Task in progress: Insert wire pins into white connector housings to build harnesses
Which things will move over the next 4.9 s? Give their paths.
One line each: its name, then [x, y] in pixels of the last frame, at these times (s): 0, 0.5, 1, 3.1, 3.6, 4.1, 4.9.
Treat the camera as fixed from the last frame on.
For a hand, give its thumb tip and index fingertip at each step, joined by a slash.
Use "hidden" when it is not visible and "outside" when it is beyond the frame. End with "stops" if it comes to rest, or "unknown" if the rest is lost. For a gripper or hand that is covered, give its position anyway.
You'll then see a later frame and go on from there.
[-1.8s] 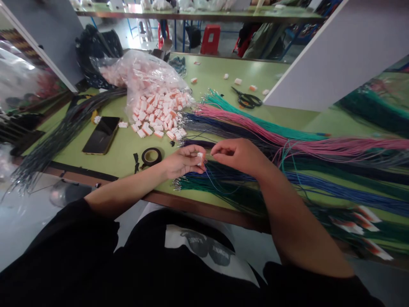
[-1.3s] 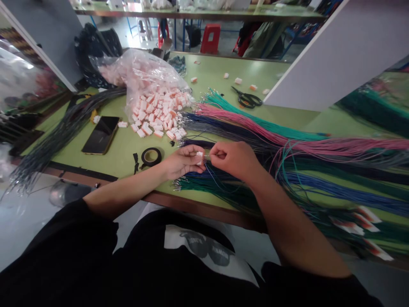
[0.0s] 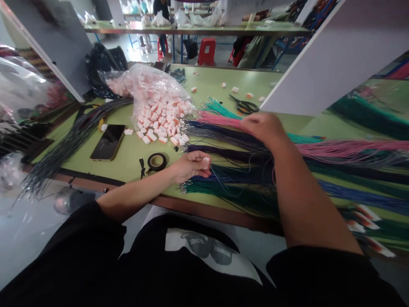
white connector housing with wires: [206, 162] [206, 162] [205, 162] [212, 170] [211, 170] [211, 168] [208, 165]
pink wire: [242, 122] [207, 151] [215, 158] [242, 176] [244, 177] [242, 175] hidden
teal wire: hidden hidden hidden [272, 126] [294, 121] [331, 112] [218, 164]
left hand: [213, 163]/[208, 160] [211, 165]/[208, 158] [209, 165]/[208, 158] [220, 172]/[213, 169] [219, 173]/[213, 168] [217, 171]/[213, 165] [213, 170]/[209, 163]
right hand: [242, 122]/[242, 126] [209, 153]/[205, 153] [218, 161]/[217, 163] [274, 128]/[268, 129] unknown

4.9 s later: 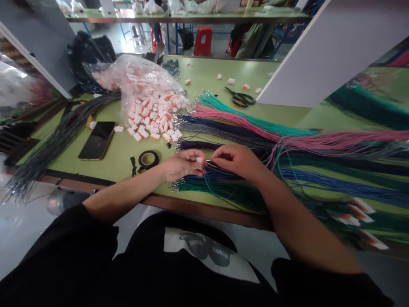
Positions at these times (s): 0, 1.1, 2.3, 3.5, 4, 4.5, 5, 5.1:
white connector housing with wires: [201, 161] [201, 162] [230, 136] [274, 126] [253, 121] [261, 127] [271, 133] [272, 133]
black tape roll: [149, 159] [149, 159] [149, 159] [149, 159] [149, 159] [233, 134] [256, 152] [257, 151]
left hand: [204, 167]/[202, 159] [208, 166]/[204, 160] [230, 144]/[236, 137] [265, 144]/[263, 146] [248, 136]/[246, 140] unknown
right hand: [213, 160]/[213, 162] [210, 160]/[211, 166] [223, 165]/[216, 155] unknown

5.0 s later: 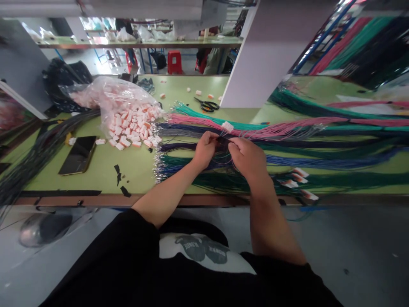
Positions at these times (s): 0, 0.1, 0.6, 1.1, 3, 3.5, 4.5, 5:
white connector housing with wires: [228, 127] [228, 127] [232, 126] [229, 128] [238, 135] [232, 134] [243, 143] [267, 169]
black tape roll: [220, 143] [221, 143] [223, 144] [211, 132] [209, 139] [221, 160] hidden [143, 164]
left hand: [215, 142]/[217, 138] [216, 143]/[218, 139] [217, 136]/[218, 140] [228, 140]/[221, 138] [225, 134]/[216, 136] [223, 147]/[223, 146] [227, 158]/[229, 158] unknown
right hand: [232, 144]/[224, 144] [233, 143]/[226, 145] [229, 143]/[224, 145] [222, 137]/[216, 137] [226, 140]/[229, 144] [220, 141]/[224, 140] [137, 162]/[137, 157] [237, 146]/[226, 138]

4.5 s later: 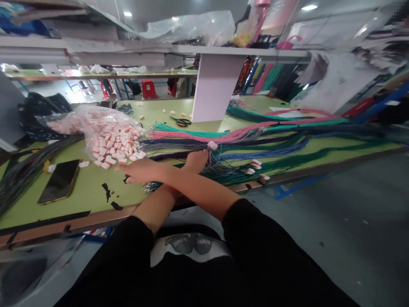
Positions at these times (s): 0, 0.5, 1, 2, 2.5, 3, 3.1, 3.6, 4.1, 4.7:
white connector housing with wires: [212, 146] [232, 162] [260, 185] [254, 188] stops
white connector housing: [84, 164] [84, 164] [84, 164] [84, 164] hidden hidden hidden [132, 179] [144, 180] [151, 181]
black tape roll: hidden [134, 172] [134, 172] [103, 178] [90, 181] stops
dark green wire: hidden hidden hidden [159, 184] [160, 176] [164, 172] [165, 172] [165, 178] [167, 172] [161, 182]
right hand: [126, 174]/[126, 170] [203, 145]/[195, 141] [226, 146]/[222, 144] [160, 182]/[160, 188] [164, 176]/[161, 179] [166, 174]/[164, 175] [166, 174]/[164, 176] [167, 180]/[167, 182] [169, 175]/[168, 177] [165, 183]/[165, 188]

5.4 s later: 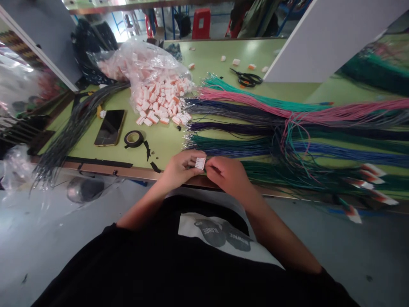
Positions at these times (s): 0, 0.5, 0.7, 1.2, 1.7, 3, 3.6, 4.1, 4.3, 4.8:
dark green wire: [206, 166] [205, 171] [227, 161] [220, 169] hidden hidden hidden hidden hidden hidden
dark blue wire: hidden hidden hidden [260, 148] [206, 159] [206, 164] [223, 159] hidden hidden hidden
dark green wire: hidden hidden hidden hidden hidden hidden hidden [230, 149] [232, 147] [208, 161]
left hand: [203, 169]/[204, 158] [203, 173]/[204, 162] [204, 176]/[205, 164] [204, 174]/[206, 161] [203, 172]/[202, 158] [202, 170]/[204, 159] [203, 173]/[206, 163] [204, 175]/[207, 166] [204, 176]/[207, 167] [204, 173]/[206, 163]
right hand: [207, 166]/[206, 173] [211, 167]/[208, 174] [240, 159]/[233, 162] [258, 147]/[258, 147] [212, 161]/[204, 163] [208, 166]/[207, 170] [233, 153]/[229, 156] [233, 149]/[231, 152] [237, 146]/[235, 151] [211, 165]/[205, 163]

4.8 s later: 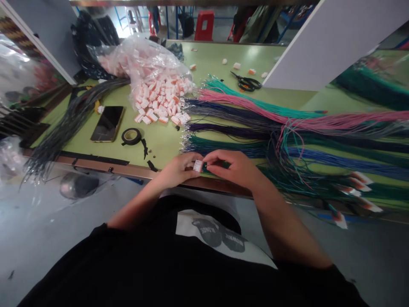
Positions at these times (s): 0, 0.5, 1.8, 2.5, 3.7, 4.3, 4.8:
dark green wire: [204, 162] [207, 165] [202, 165] [217, 167] [219, 165] hidden hidden
dark purple wire: hidden hidden hidden [231, 132] [230, 127] [206, 162] [204, 161]
right hand: [208, 166]/[202, 164] [212, 167]/[210, 170] [203, 165]/[200, 170] [237, 129]/[233, 132] [225, 134]/[217, 136] [211, 164]/[208, 166] [208, 163]/[205, 167]

